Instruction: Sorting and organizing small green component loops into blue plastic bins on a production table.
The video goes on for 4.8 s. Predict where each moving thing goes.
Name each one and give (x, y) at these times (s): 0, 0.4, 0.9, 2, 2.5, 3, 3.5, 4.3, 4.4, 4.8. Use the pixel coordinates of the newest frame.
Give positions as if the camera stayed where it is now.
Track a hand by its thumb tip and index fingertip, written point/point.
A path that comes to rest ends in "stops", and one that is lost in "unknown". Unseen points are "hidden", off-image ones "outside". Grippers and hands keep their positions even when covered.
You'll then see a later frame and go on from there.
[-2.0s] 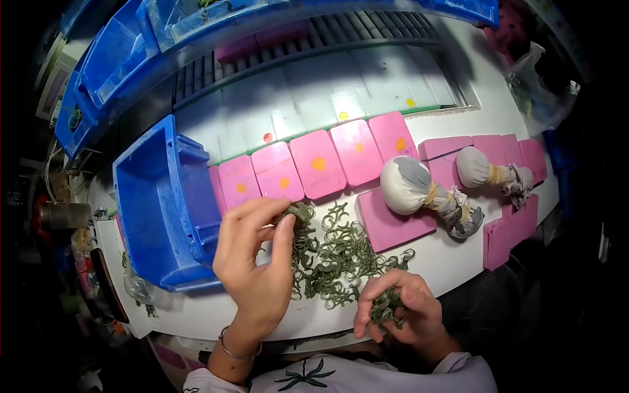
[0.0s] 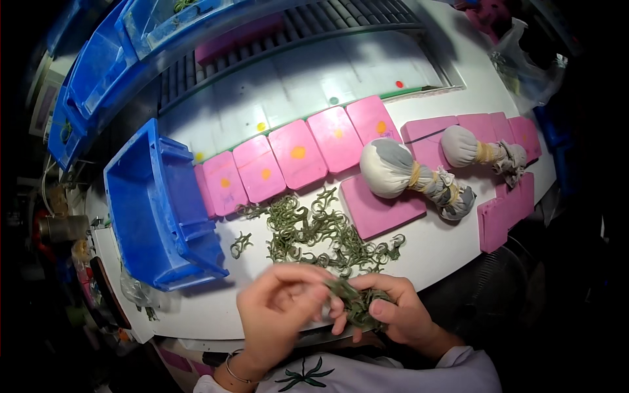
bunch of green loops: (362, 305) (376, 310) (379, 308) (405, 311) (410, 302) (400, 297) (437, 286) (420, 279) stops
left hand: (318, 290)/(317, 276) (312, 240)/(306, 216) (345, 310)/(346, 299) (375, 318)/(379, 299) (351, 291)/(353, 276) (405, 331)/(413, 319) (378, 261)/(379, 237) (416, 304)/(424, 285) (406, 312)/(409, 292) (316, 287)/(302, 273)
right hand: (367, 306)/(340, 292) (384, 313)/(368, 308) (398, 293)/(362, 298) (428, 293)/(386, 300) (434, 291)/(409, 296) (426, 284)/(389, 290) (463, 267)/(436, 275) (446, 259)/(406, 262) (442, 257)/(403, 265) (449, 249)/(413, 268)

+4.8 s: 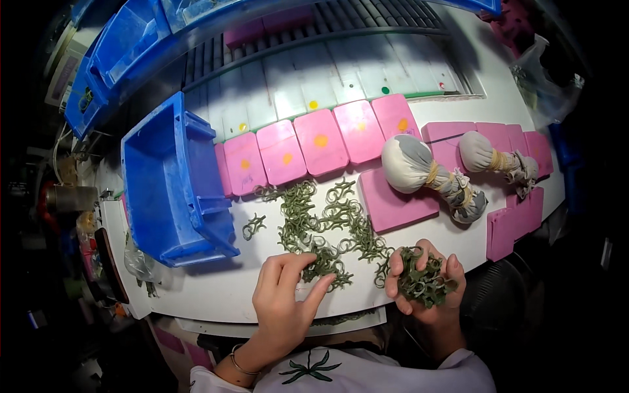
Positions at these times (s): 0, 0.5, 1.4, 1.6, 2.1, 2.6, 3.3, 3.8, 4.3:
bunch of green loops: (425, 280) (413, 285) (397, 286) (399, 284) (410, 281) (391, 279) (402, 275) (405, 272) (397, 273)
left hand: (324, 276)/(312, 260) (329, 278)/(318, 270) (391, 333)/(393, 308) (354, 295)/(349, 269) (337, 263)/(333, 244) (369, 299)/(376, 279) (317, 284)/(311, 266) (309, 284)/(301, 268) (344, 289)/(337, 269)
right hand: (458, 250)/(421, 266) (445, 260)/(410, 273) (422, 266)/(388, 267) (428, 260)/(391, 261) (436, 253)/(401, 258) (413, 248)/(378, 256) (426, 234)/(391, 245) (426, 234)/(391, 247) (424, 239)/(381, 243)

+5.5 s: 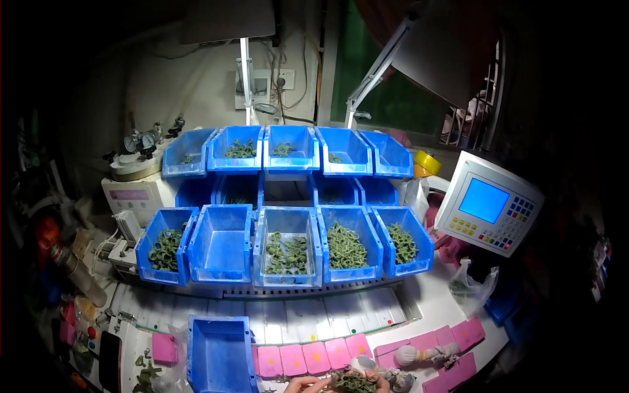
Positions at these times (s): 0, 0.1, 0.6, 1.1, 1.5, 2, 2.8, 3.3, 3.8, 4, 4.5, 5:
bunch of green loops: (354, 381) (354, 381) (358, 378) (363, 375) (361, 373) (367, 379) (370, 387) (368, 392) (381, 380) (414, 364) (408, 382) (428, 376)
empty blue bin: (222, 245) (222, 245) (222, 245) (223, 242) (219, 253) (218, 265) (219, 259) stops
left hand: (327, 392)/(328, 379) (328, 391)/(330, 378) (284, 378)/(287, 363) (256, 239)/(242, 248) (248, 253)/(239, 256) (253, 266)/(243, 263) (310, 363)/(318, 353) (358, 381)/(368, 366) (336, 375)/(349, 364) (319, 388)/(330, 378) outside outside
right hand: (357, 383)/(348, 374) (353, 384)/(347, 373) outside/(369, 371) (390, 374)/(364, 374) (389, 374)/(365, 374) (390, 375)/(364, 376) (384, 369)/(361, 374) (373, 371)/(352, 369) (391, 362)/(368, 362) (424, 347)/(404, 347) (417, 364)/(403, 366) (438, 360)/(424, 357)

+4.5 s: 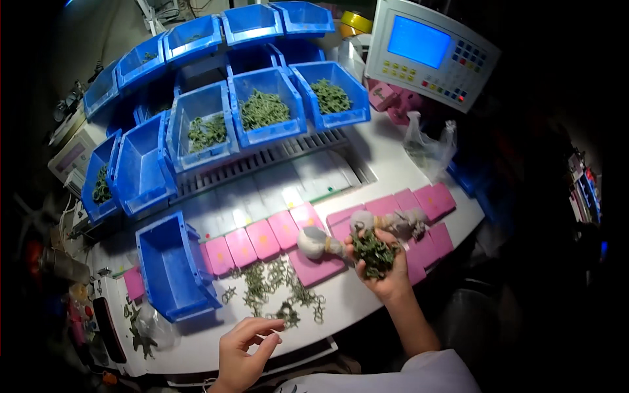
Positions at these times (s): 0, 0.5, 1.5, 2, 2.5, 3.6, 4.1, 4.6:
bunch of green loops: (374, 253) (398, 244) (378, 213) (391, 187) (369, 185) (364, 125) (368, 122) (315, 86)
blue plastic bin: (253, 59) (253, 59) (253, 59) (253, 59) (253, 59) (253, 59) (250, 69) (237, 76)
left hand: (281, 340)/(284, 325) (267, 365)/(246, 346) (289, 316)/(284, 302) (256, 105)/(234, 90) (249, 113)/(240, 96) (262, 82)/(251, 74) (237, 83)/(239, 86) (226, 97)/(228, 98)
right hand: (381, 229)/(364, 232) (405, 224)/(387, 220) (385, 192)/(359, 197) (399, 167)/(363, 170) (374, 162)/(340, 168) (371, 106)/(352, 115) (366, 110)/(351, 114) (314, 71)/(298, 79)

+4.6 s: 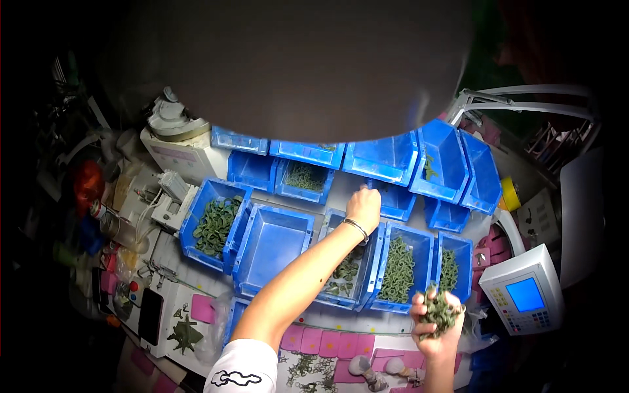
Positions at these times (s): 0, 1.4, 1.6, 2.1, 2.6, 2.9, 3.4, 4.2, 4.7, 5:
bunch of green loops: (439, 312) (397, 202) (399, 207) (388, 200) (396, 209) (393, 212) (370, 197) (363, 190) (380, 205) (388, 233)
faded blue bin with green loops: (346, 263) (346, 263) (346, 263) (346, 263) (346, 263) (346, 263) (346, 263) (346, 268) (343, 303) (343, 320)
blue bin full of green loops: (402, 268) (402, 268) (402, 268) (402, 268) (402, 268) (402, 268) (402, 268) (404, 277) (409, 293) (414, 309)
blue plastic bin: (391, 201) (374, 197) (372, 197) (370, 198) (368, 197) (369, 196) (369, 199) (372, 198) (378, 206) (391, 231)
left hand: (367, 202)/(369, 203) (364, 195)/(352, 185) (363, 189)/(352, 192) (361, 185)/(353, 192) (359, 185)/(351, 190) (357, 188)/(347, 189) (358, 194)/(349, 195) (353, 186)/(344, 193) (353, 206)/(344, 209) (359, 231)/(354, 235)
right hand: (450, 292)/(435, 296) (404, 185)/(387, 183) (401, 190)/(391, 190) (400, 177)/(381, 178) (399, 190)/(388, 192) (397, 191)/(388, 195) (383, 183)/(381, 182) (361, 284)/(389, 262) (367, 311)/(386, 288) (371, 326)/(389, 303)

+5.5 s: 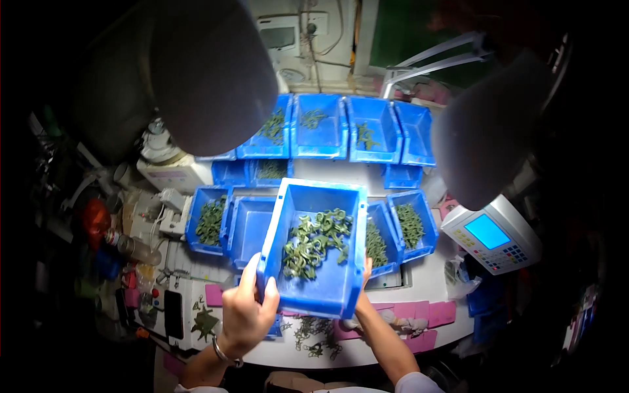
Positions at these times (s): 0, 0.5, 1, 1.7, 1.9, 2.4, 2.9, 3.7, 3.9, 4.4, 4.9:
bunch of green loops: (316, 244) (300, 282) (313, 286) (338, 266) (385, 233) (372, 195) (352, 163) hidden hidden hidden hidden
faded blue bin with green loops: (311, 254) (307, 235) stops
blue bin full of green loops: (374, 242) (348, 239) stops
blue plastic bin: (314, 248) (300, 273) (312, 278) (305, 260) (313, 235) (282, 203) (301, 178) (298, 172) (269, 175) stops
blue bin with tiny green loops: (270, 172) (270, 172) (270, 172) (270, 172) (270, 172) (270, 172) (270, 172) (270, 172) (270, 172) (289, 164) (286, 176)
left hand: (269, 282)/(259, 254) (263, 319)/(244, 299) (270, 322)/(255, 298) (306, 301)/(297, 276) (334, 270)/(324, 252) (360, 232)/(358, 219) (366, 241)/(360, 214) (367, 245)/(360, 214) (365, 244)/(358, 217) (369, 245)/(362, 229) (371, 244)/(364, 215)
right hand: (340, 261)/(351, 242) (352, 242)/(359, 228) (393, 315)/(394, 292) (357, 320)/(351, 301) (398, 278)/(392, 258) (388, 223)/(383, 203) (365, 183)/(361, 168) (357, 188)/(356, 175) (330, 185)/(329, 177) (311, 166)/(318, 150) (318, 173)/(325, 176)

